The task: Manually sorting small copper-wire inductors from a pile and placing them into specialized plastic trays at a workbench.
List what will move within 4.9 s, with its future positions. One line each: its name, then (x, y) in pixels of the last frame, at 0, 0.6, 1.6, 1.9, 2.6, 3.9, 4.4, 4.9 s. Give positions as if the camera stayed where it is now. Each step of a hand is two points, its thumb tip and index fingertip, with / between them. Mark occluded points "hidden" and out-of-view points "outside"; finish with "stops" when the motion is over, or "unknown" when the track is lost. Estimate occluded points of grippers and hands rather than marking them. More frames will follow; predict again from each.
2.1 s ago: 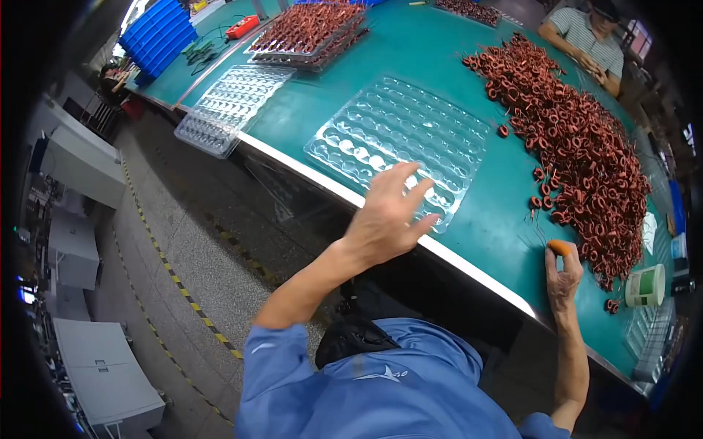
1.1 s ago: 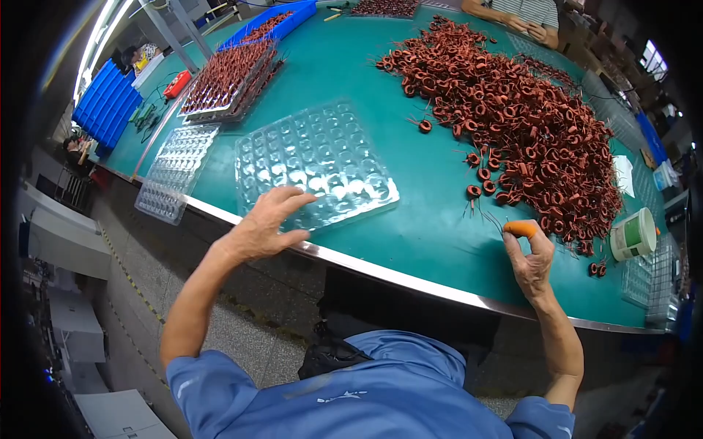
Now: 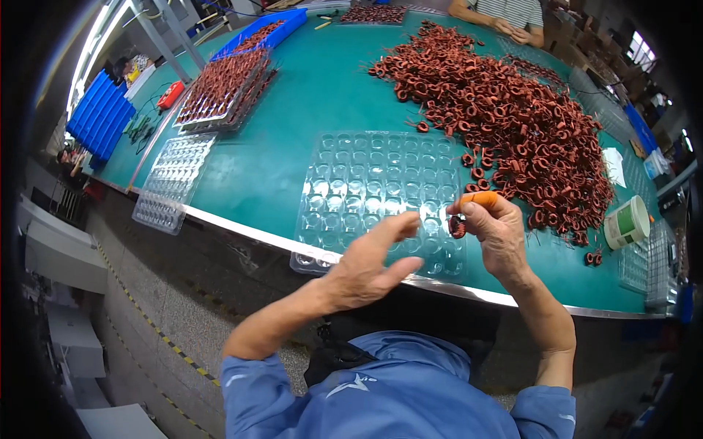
copper-wire ring inductor: (457, 227) (424, 248) (423, 267) (423, 265) (423, 265) (325, 136) stops
left hand: (416, 265)/(418, 219) (419, 242)/(433, 232) (435, 270)/(434, 244) (434, 267)/(430, 243) (434, 266)/(432, 258) (399, 273)/(398, 248) (399, 266)/(401, 242) (399, 266)/(401, 242)
right hand: (466, 206)/(459, 205) (446, 225)/(442, 198) (458, 244)/(460, 227) (443, 257)/(452, 237) (442, 257)/(449, 245) (420, 125)/(412, 113) (431, 110)/(422, 104) (427, 120)/(416, 112)

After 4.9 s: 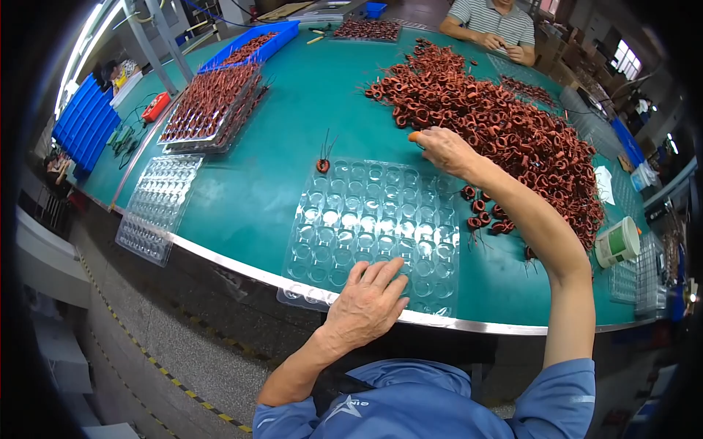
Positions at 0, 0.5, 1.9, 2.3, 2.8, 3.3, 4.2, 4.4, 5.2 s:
copper-wire ring inductor: hidden hidden (434, 245) (421, 263) (431, 277) (399, 264) (386, 261) (390, 258) (397, 268)
left hand: (402, 303)/(404, 280) (401, 302)/(402, 280) (429, 254)/(436, 229) (424, 268)/(426, 253) (445, 287)/(440, 256) (412, 265)/(412, 250) (403, 265)/(403, 244) (403, 263)/(400, 244) (407, 271)/(413, 253)
right hand: (425, 149)/(414, 140) (445, 119)/(444, 109) (459, 226)/(453, 216) (442, 244)/(431, 236) (444, 254)/(440, 245) (436, 252)/(439, 243) (421, 249)/(414, 243) (430, 254)/(423, 253) (438, 248)/(430, 237)

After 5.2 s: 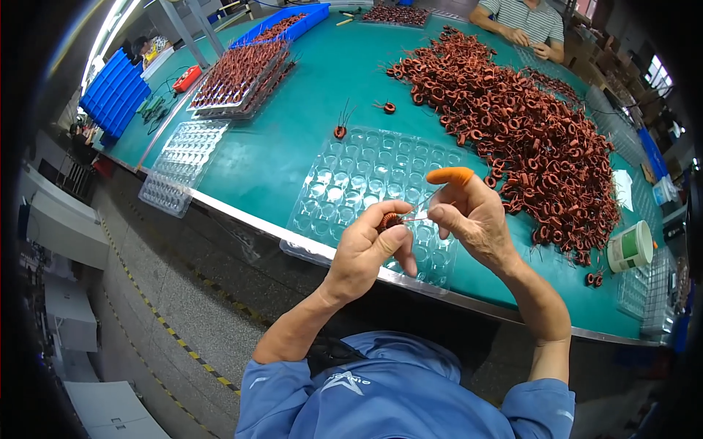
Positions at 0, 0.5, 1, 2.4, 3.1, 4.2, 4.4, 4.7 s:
copper-wire ring inductor: (391, 223) (406, 241) (397, 237) (405, 219) (402, 226) (352, 125) (354, 133) (352, 131)
left hand: (399, 225)/(409, 212) (418, 246)/(417, 218) (405, 237)/(416, 228) (415, 227)/(405, 187) (414, 229)/(423, 215) (405, 250)/(404, 220) (410, 255)/(413, 229) (398, 254)/(406, 239)
right hand: (431, 205)/(427, 198) (428, 211)/(427, 220) (435, 210)/(422, 211) (430, 206)/(433, 217) (450, 177)/(441, 186) (372, 115)/(374, 116) (356, 119)/(364, 117) (432, 141)/(435, 133)

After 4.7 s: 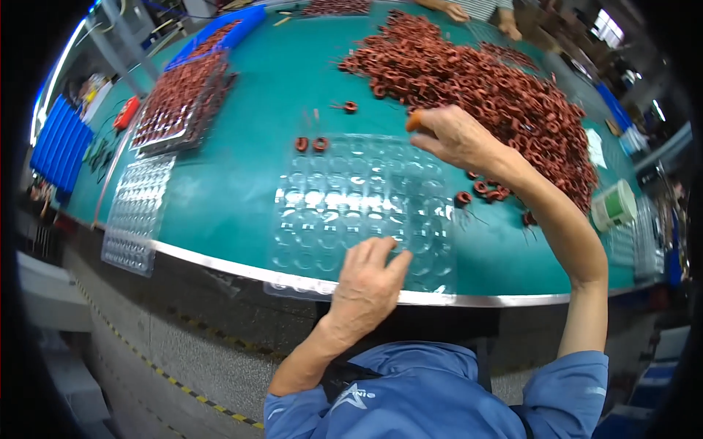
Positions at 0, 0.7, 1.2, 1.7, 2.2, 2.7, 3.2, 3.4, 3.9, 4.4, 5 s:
copper-wire ring inductor: (462, 199) (442, 221) (424, 239) (445, 242) (452, 245) (451, 225) (441, 227) (384, 215) (418, 239) (425, 245) (434, 252)
left hand: (400, 270)/(406, 254) (425, 256)/(416, 223) (442, 245)/(436, 233) (466, 262)/(461, 242) (472, 263)/(473, 242) (472, 244)/(467, 231) (464, 232)/(456, 225) (414, 220)/(411, 206) (438, 251)/(437, 228) (424, 247)/(431, 245) (445, 264)/(453, 250)
right hand: (416, 142)/(416, 132) (470, 213)/(462, 202) (448, 247)/(442, 215) (467, 235)/(451, 233) (486, 237)/(484, 233) (493, 221)/(488, 220) (494, 209)/(477, 210) (488, 200)/(461, 187) (465, 223)/(435, 229) (469, 211)/(449, 219) (480, 243)/(475, 240)

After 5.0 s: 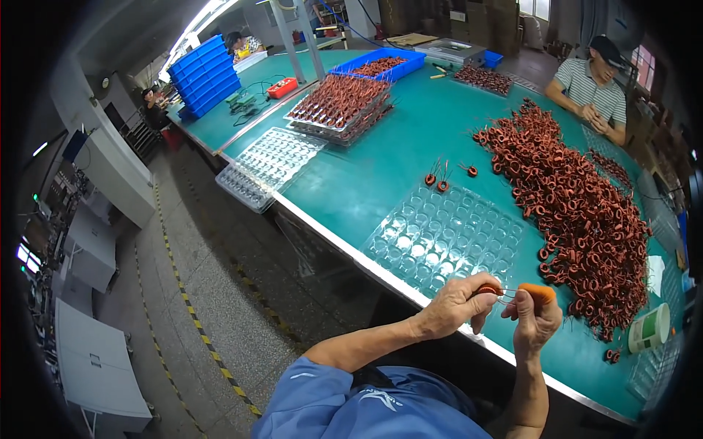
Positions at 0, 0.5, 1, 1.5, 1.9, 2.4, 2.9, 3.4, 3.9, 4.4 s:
left hand: (491, 295)/(501, 290) (491, 290)/(494, 276) (478, 317)/(494, 301) (457, 306)/(461, 301) (495, 304)/(496, 285) (487, 298)/(495, 279) (485, 290)/(494, 287) (489, 303)/(491, 281) (486, 307)/(487, 287) (487, 305)/(490, 291)
right hand: (522, 289)/(519, 288) (509, 289)/(500, 289) (505, 297)/(498, 303) (475, 297)/(470, 302) (511, 288)/(506, 294) (499, 294)/(499, 288) (495, 289)/(501, 283) (514, 280)/(512, 279) (503, 295)/(505, 290) (506, 293)/(510, 286)

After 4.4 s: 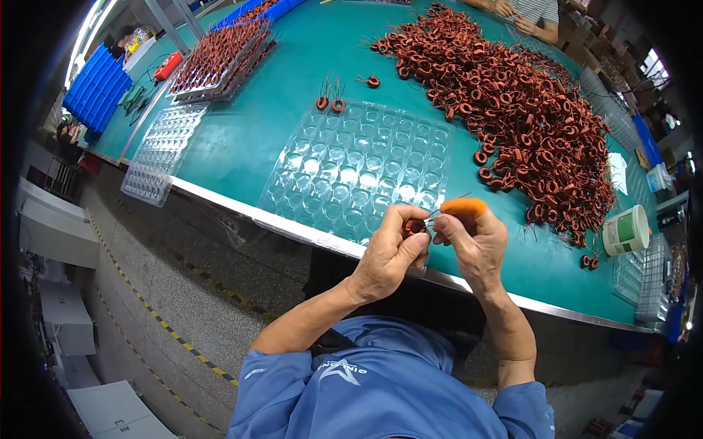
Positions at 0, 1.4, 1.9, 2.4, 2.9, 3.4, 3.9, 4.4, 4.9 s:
copper-wire ring inductor: (414, 228) (395, 130) (351, 107) stops
copper-wire ring inductor: (484, 173) hidden hidden hidden hidden (442, 213) (442, 211) (443, 205) (444, 199)
left hand: (423, 236)/(423, 218) (405, 222)/(393, 177) (406, 235)/(409, 206) (395, 225)/(400, 200) (393, 223)/(397, 203) (434, 201)/(447, 187) (453, 213)/(457, 216) (456, 212)/(470, 215) (440, 177)/(450, 185)
right hand: (444, 217)/(447, 207) (428, 122)/(431, 109) (371, 85)/(372, 64) (484, 180)/(483, 170) (461, 187)/(472, 164) (451, 210)/(455, 163) (469, 205)/(451, 195) (474, 200)/(464, 201) (458, 198)/(470, 193)

